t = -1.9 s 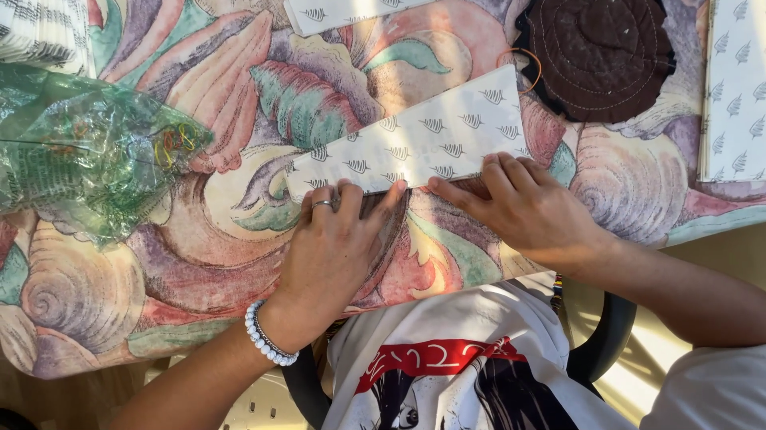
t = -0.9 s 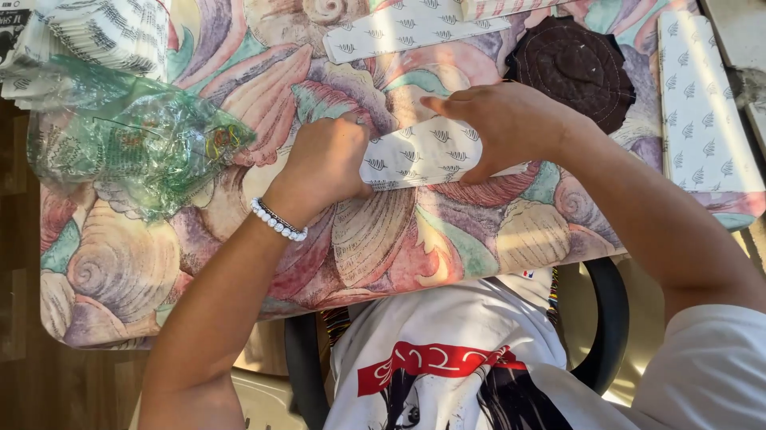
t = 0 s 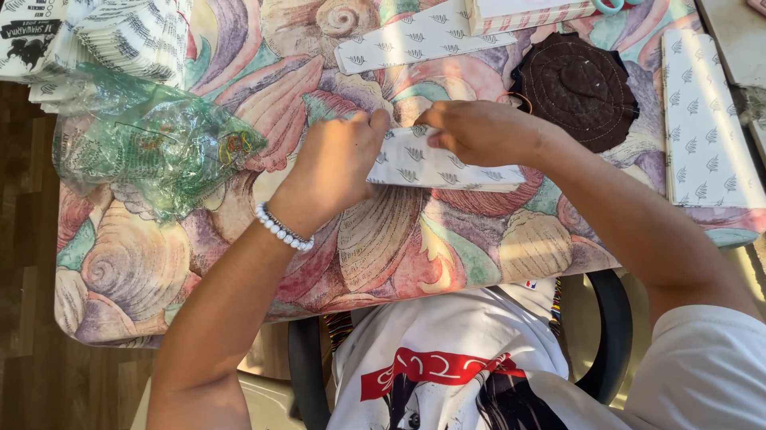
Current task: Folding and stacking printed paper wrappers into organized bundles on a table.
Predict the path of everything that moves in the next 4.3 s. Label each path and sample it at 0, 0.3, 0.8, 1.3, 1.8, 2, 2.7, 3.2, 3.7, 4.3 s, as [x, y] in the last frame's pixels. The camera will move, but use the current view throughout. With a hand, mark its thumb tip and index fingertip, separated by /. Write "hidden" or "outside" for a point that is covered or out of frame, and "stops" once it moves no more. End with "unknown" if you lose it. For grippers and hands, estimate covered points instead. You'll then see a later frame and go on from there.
stack of leaf-print paper wrappers: [425, 165] [439, 49] [439, 42] [430, 70] [444, 63] [452, 57] [453, 49] outside outside [448, 55]
orange rubber band: [517, 104] [517, 104] [517, 104] [502, 97] [484, 89] [498, 75] outside outside outside outside
left hand: [366, 193]/[376, 122] [433, 132]/outside [465, 91]/[418, 70] [438, 83]/[389, 114] [449, 95]/[444, 87] [447, 98]/[423, 79] [466, 63]/[437, 28] [510, 13]/outside [508, 18]/outside outside
right hand: [432, 145]/[429, 131] [463, 75]/[473, 70] [458, 119]/[472, 70] [481, 113]/[493, 101] [482, 94]/[479, 96] [501, 71]/[502, 68] [536, 39]/[551, 14] outside [464, 2]/outside [463, 15]/outside

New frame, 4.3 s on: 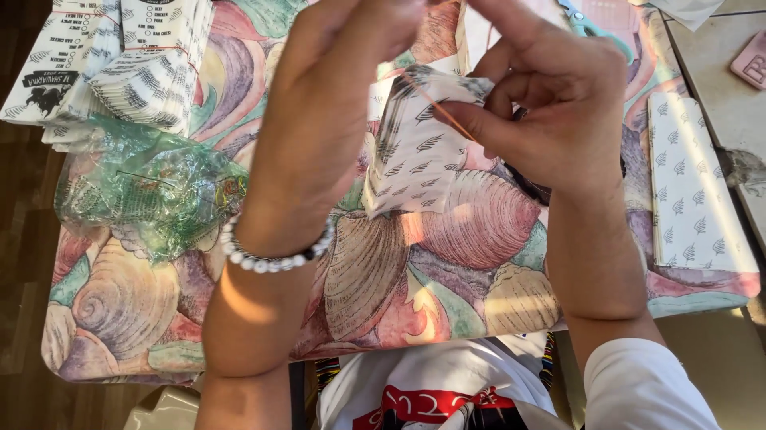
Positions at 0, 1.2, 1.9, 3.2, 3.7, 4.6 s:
stack of leaf-print paper wrappers: [419, 141] [440, 113] [442, 115] [475, 93] [451, 103] [460, 97]
orange rubber band: [433, 102] [423, 151] [433, 148] [453, 134] [444, 116] hidden
left hand: [411, 8]/[407, 25] [422, 156]/[408, 140] [432, 160]/[413, 142] [434, 154]/[414, 140] [439, 151]/[412, 149] [439, 157]/[432, 132]
right hand: [433, 106]/[471, 2] [433, 153]/[440, 98] [509, 131]/[479, 26] [484, 140]/[486, 97] [468, 148]/[460, 112] [420, 141]/[463, 64]

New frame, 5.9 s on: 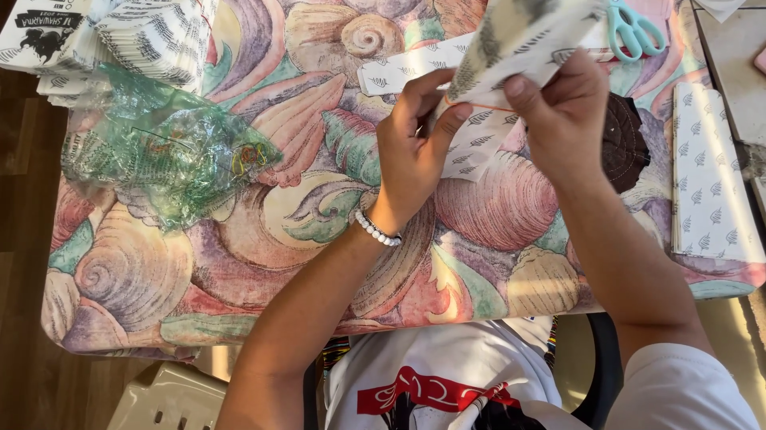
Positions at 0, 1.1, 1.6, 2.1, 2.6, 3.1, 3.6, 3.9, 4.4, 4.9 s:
stack of leaf-print paper wrappers: [503, 78] [500, 87] [504, 78] [397, 34] [268, 16] [252, 28] [234, 23] [241, 26] stops
orange rubber band: [481, 106] [464, 128] [478, 122] [396, 39] outside [253, 2] [236, 7] stops
left hand: [465, 111]/[450, 79] [428, 137]/[446, 132] [460, 130]/[448, 109] [375, 68]/[364, 56] [210, 76]/[177, 49] [248, 104]/[219, 72] [266, 114]/[243, 82] [290, 133]/[269, 102] [395, 137]/[394, 114] [426, 173]/[434, 148]
right hand: [509, 84]/[516, 62] [491, 127]/[507, 145] [508, 135]/[519, 103] [424, 63]/[420, 32] outside/[282, 13] outside [261, 16]/[280, 24] [385, 76]/[377, 45] [665, 162]/[716, 138] [682, 164]/[724, 161]

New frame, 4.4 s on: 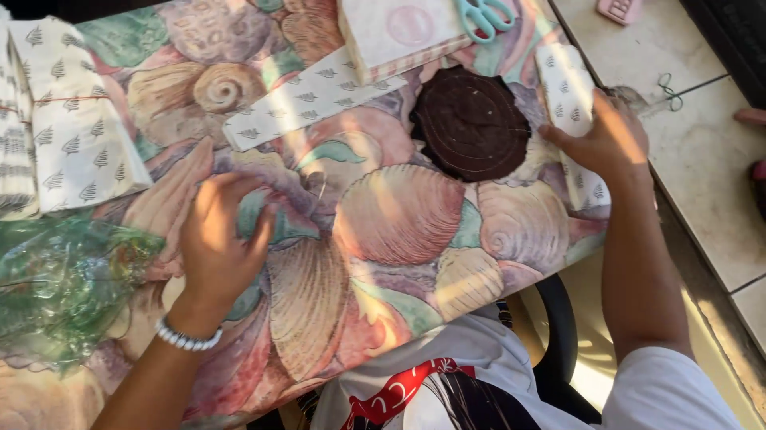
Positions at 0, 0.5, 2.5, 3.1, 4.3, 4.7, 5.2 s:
thin stack of leaf-print paper wrappers: [571, 113] [588, 135] stops
thick bundle of printed paper wrappers: hidden hidden outside outside [379, 145] [357, 162] [367, 170]
yellow rubber band: hidden hidden hidden outside hidden hidden [636, 54]
left hand: [266, 204]/[257, 180] [320, 219]/[318, 193] [313, 196]/[313, 179] [330, 142]/[285, 83] [392, 189]/[374, 135] [379, 216]/[366, 178] [379, 221]/[363, 184]
right hand: [544, 131]/[581, 95] [558, 128]/[593, 115] outside [432, 3]/outside [542, 22]/[505, 46] outside [654, 33]/[650, 35]

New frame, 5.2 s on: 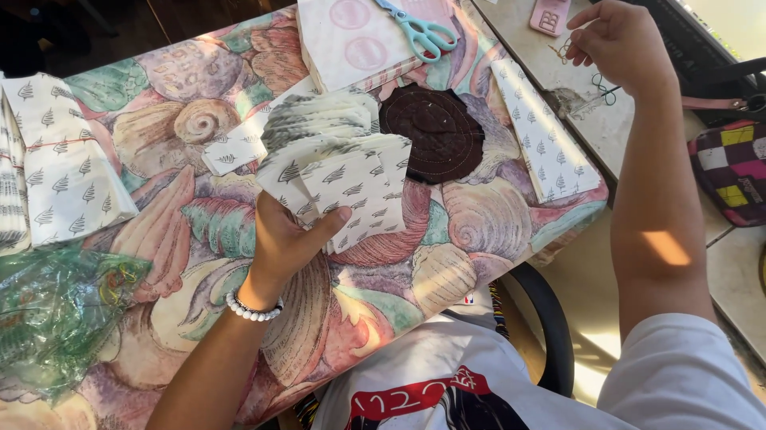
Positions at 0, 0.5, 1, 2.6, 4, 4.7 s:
thick bundle of printed paper wrappers: [335, 167] [331, 163] [353, 147] [329, 139] [315, 133] [393, 140]
yellow rubber band: [563, 50] [606, 94] stops
left hand: [347, 207]/[330, 176] [342, 203]/[331, 180] [362, 198]/[292, 136] [337, 188]/[295, 88] [352, 194]/[278, 157] [409, 149]/[385, 117]
right hand: [575, 32]/[572, 34] [648, 30]/[637, 33] [383, 185]/[378, 119] [304, 206]/[313, 127] [354, 180]/[348, 168] [446, 135]/[430, 107]

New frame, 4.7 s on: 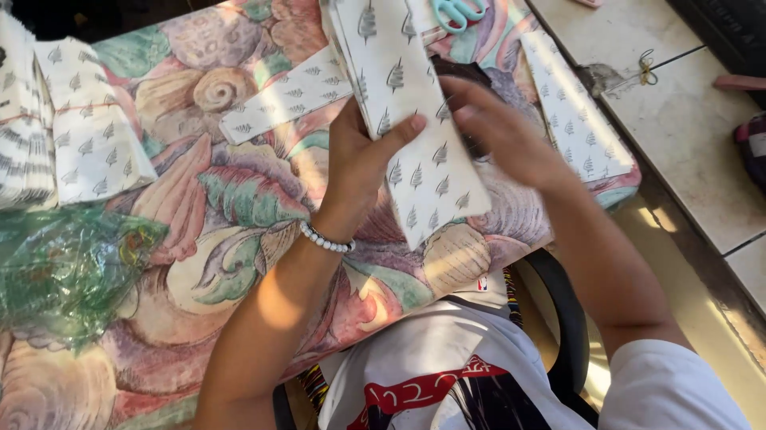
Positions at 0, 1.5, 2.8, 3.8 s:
thin stack of leaf-print paper wrappers: [572, 113] [447, 111] [393, 113] [397, 119]
thick bundle of printed paper wrappers: [405, 113] [394, 86] [370, 84] [384, 79]
left hand: [419, 120]/[396, 87] [392, 147]/[372, 103] [313, 114]/[317, 62] [321, 100]/[339, 80]
right hand: [459, 107]/[444, 78] [425, 136]/[441, 86] [436, 124]/[423, 106] [414, 149]/[412, 131]

